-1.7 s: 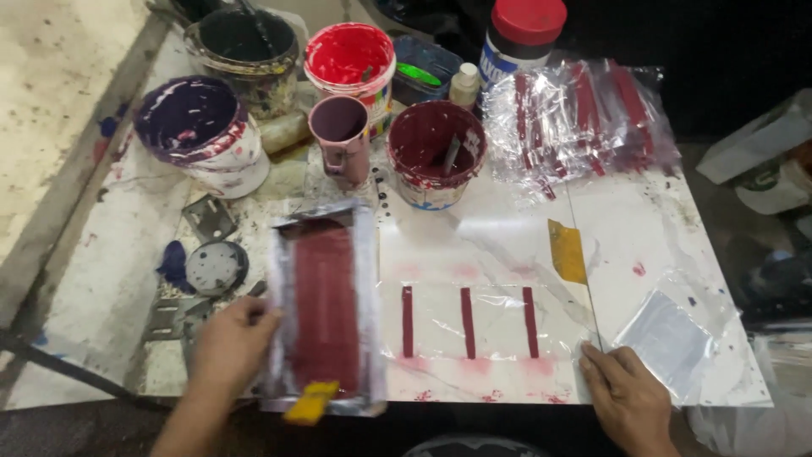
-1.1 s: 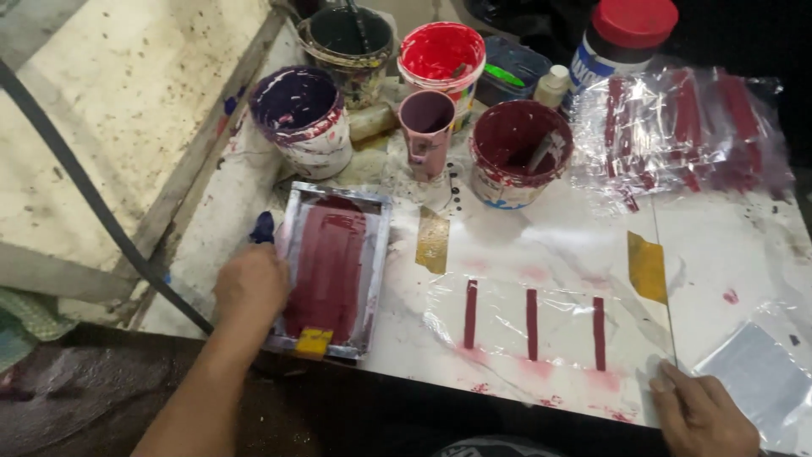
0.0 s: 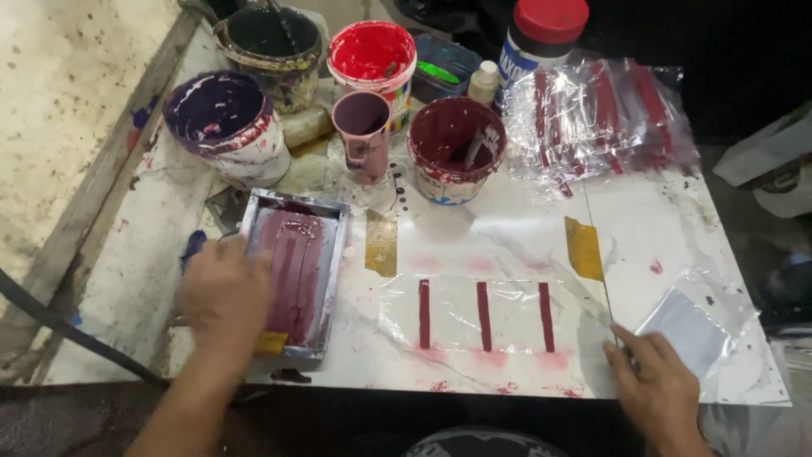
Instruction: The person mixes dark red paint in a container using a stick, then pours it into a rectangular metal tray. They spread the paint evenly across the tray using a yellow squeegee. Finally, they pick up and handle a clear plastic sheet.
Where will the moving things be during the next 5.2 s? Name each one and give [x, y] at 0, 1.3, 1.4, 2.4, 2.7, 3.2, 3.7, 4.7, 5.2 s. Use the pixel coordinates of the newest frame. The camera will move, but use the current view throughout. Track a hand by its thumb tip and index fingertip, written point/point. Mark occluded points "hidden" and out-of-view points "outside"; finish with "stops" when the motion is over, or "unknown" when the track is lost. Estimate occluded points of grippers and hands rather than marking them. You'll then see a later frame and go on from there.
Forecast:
clear plastic sheet with three red stripes: [485, 316] [624, 213] [643, 185] [606, 99] stops
folded stack of clear plastic bags: [683, 334] [683, 334] [683, 334] [683, 334] [683, 334] [670, 329] [683, 331] [537, 322] [512, 317]
clear plastic outer wrapper: [690, 328] [690, 328] [690, 328] [690, 328] [690, 328] [680, 322] [694, 323] [559, 328] [536, 320]
left hand: [263, 249]/[242, 244] [511, 216]/[539, 211] [540, 177]/[558, 179] [528, 76]/[516, 79] [579, 103]/[578, 110] [652, 344]/[632, 320] [661, 341]/[657, 333] [512, 311]/[515, 326] [479, 302]/[478, 325]
right hand: [610, 349]/[615, 326] [747, 204]/[740, 206] [767, 173]/[762, 172] [704, 68]/[715, 51] [703, 203]/[706, 181] [695, 341]/[732, 322] [696, 348]/[716, 327] [642, 348]/[649, 346] [667, 345]/[674, 328]

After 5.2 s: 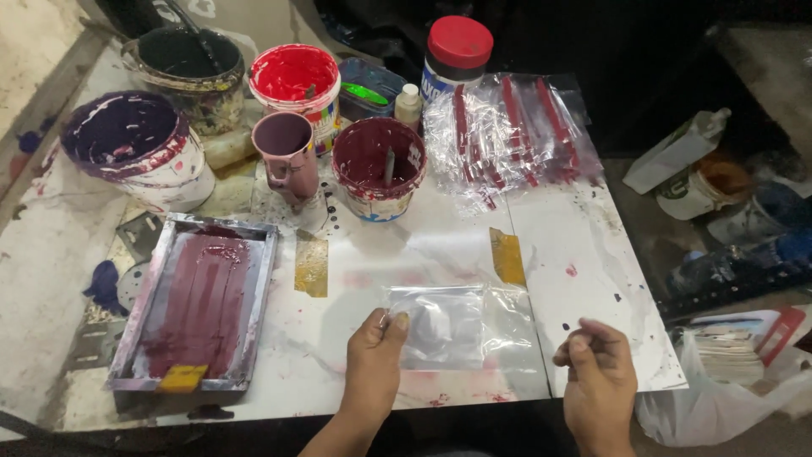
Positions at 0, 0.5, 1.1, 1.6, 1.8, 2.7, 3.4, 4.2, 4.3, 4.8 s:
folded stack of clear plastic bags: [439, 328] [456, 343] [515, 343] [536, 350] [509, 356] [499, 358] [484, 347] [517, 298] [518, 287] [521, 286]
clear plastic outer wrapper: [462, 329] [471, 346] [444, 332] [457, 309] [505, 304] [519, 293] [533, 64] [537, 94] stops
left hand: [403, 314]/[403, 338] [415, 324]/[419, 347] [408, 315]/[424, 323] [424, 317]/[408, 275] [462, 325]/[486, 320] [462, 339]/[463, 314] [454, 319]/[458, 298] [485, 260]/[488, 248] [486, 252]/[487, 240] [491, 261]/[534, 268]
right hand: [578, 342]/[583, 325] [516, 355]/[500, 342] [547, 345]/[540, 331] [571, 351]/[560, 326] [548, 353]/[530, 320] [559, 303]/[550, 314] [541, 97]/[553, 62] [551, 163]/[561, 134] [564, 207]/[528, 206] [554, 308]/[548, 295]

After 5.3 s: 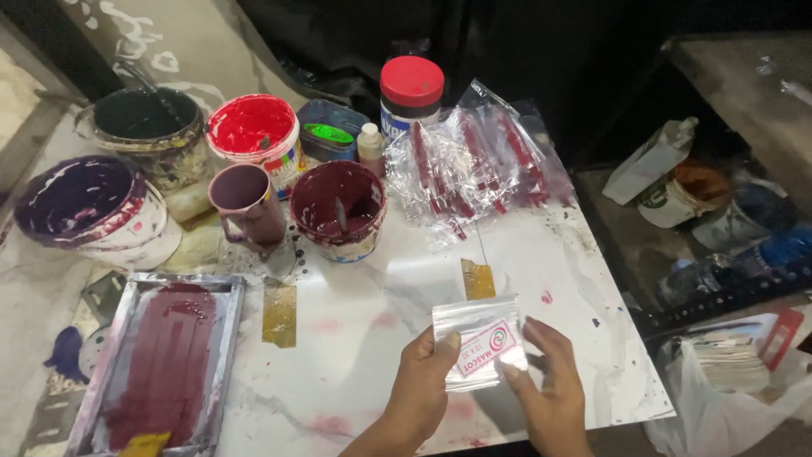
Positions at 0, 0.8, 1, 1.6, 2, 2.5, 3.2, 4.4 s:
folded stack of clear plastic bags: [478, 340] [473, 370] [465, 351] [474, 352] [472, 357] [465, 370] [473, 344] [503, 366]
small pink and white label: [485, 349] [494, 366] [534, 330] hidden hidden hidden hidden hidden
left hand: [458, 336]/[474, 325] [452, 352]/[458, 347] [435, 334]/[447, 334] [442, 343]/[452, 358] [455, 361]/[460, 348] [440, 345]/[445, 357] [412, 330]/[397, 333] [447, 357]/[495, 329]
right hand: [507, 365]/[525, 326] [495, 360]/[495, 357] [559, 317]/[547, 341] [496, 363]/[501, 323] [499, 363]/[514, 312] [489, 364]/[489, 367] [536, 343]/[534, 335] [539, 357]/[520, 324]

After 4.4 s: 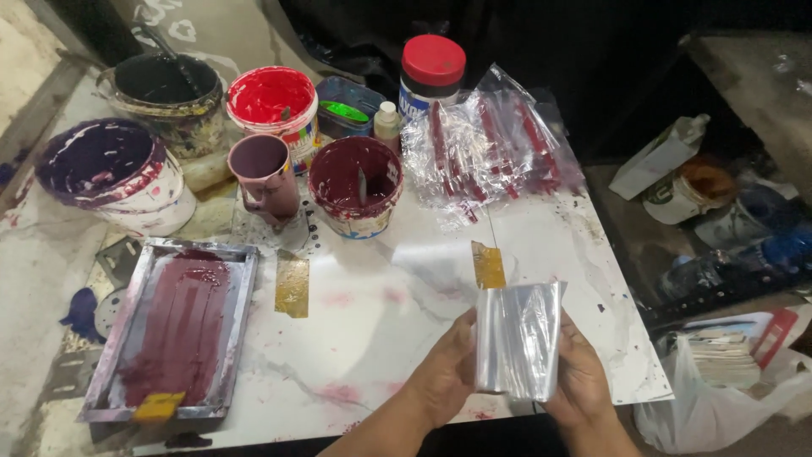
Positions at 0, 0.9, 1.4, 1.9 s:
folded stack of clear plastic bags: [518, 340] [487, 322] [478, 316] [471, 315]
left hand: [469, 325]/[510, 306] [438, 317]/[437, 310] [467, 309]/[478, 296] [456, 307]/[460, 292]
right hand: [554, 334]/[535, 303] [561, 318]/[560, 309] [520, 326]/[512, 302] [503, 346]/[506, 333]

